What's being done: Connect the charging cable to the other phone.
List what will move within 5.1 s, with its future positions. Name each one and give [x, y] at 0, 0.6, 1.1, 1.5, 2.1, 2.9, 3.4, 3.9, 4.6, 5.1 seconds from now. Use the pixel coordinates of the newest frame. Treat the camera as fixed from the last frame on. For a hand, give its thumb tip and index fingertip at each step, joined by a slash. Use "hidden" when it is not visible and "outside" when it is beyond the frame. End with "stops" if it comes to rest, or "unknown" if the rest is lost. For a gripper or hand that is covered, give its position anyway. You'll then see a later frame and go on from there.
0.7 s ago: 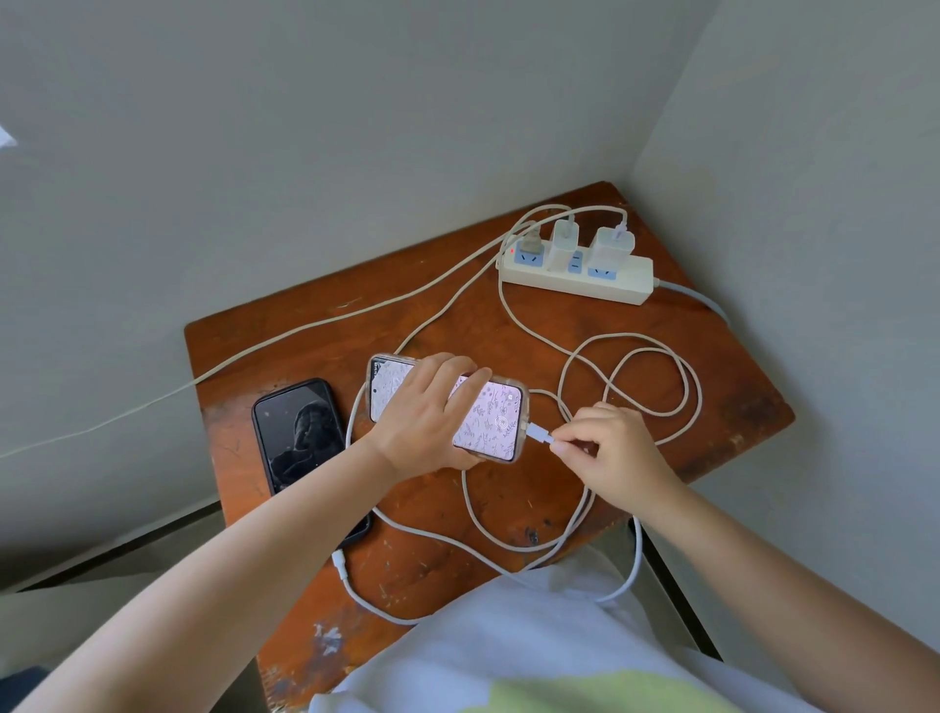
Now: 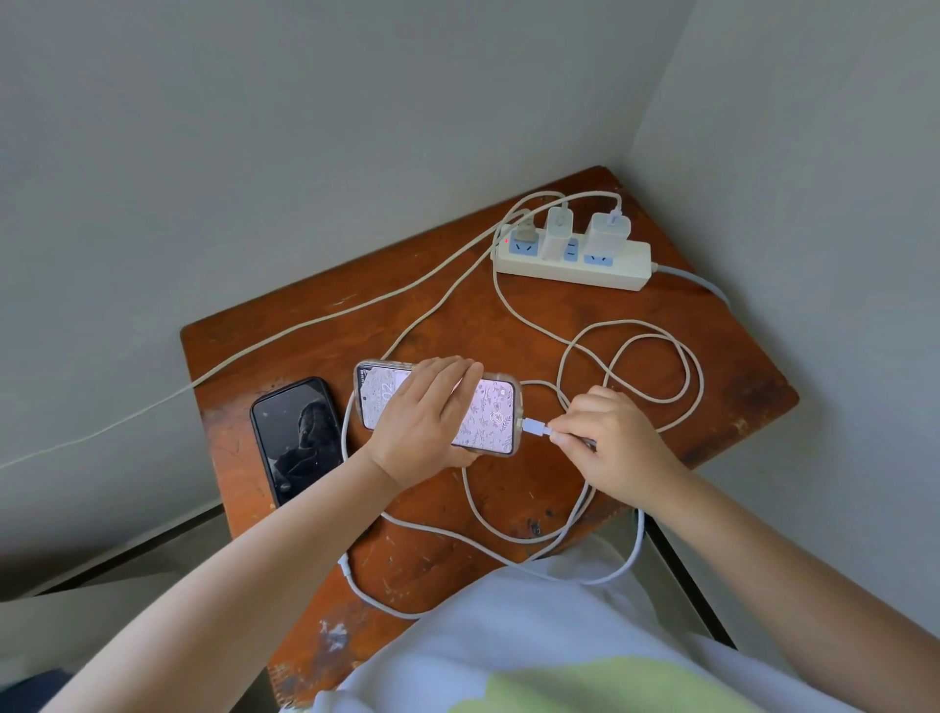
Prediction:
phone with lit pink screen and clear case: [438, 407] [434, 409] [431, 401] [433, 399] [430, 405] [455, 398] [440, 390] [454, 379] stops
white charging cable: [535, 428] [531, 428] [522, 405] [522, 404] [519, 415] [490, 461] stops
left hand: [472, 468]/[470, 368] [470, 466]/[463, 368] [474, 452]/[454, 354] [475, 454]/[456, 355] [462, 470]/[459, 365] [464, 422]/[503, 378] [459, 423]/[491, 390] [453, 409]/[515, 378] [471, 457]/[406, 385] [473, 458]/[409, 383]
right hand: [554, 434]/[549, 438] [552, 433]/[550, 438] [540, 403]/[529, 392] [543, 392]/[532, 378] [529, 408]/[524, 397] [563, 446]/[556, 440] [539, 408]/[535, 378] [545, 404]/[538, 382] [545, 405]/[540, 388] [545, 407]/[540, 391]

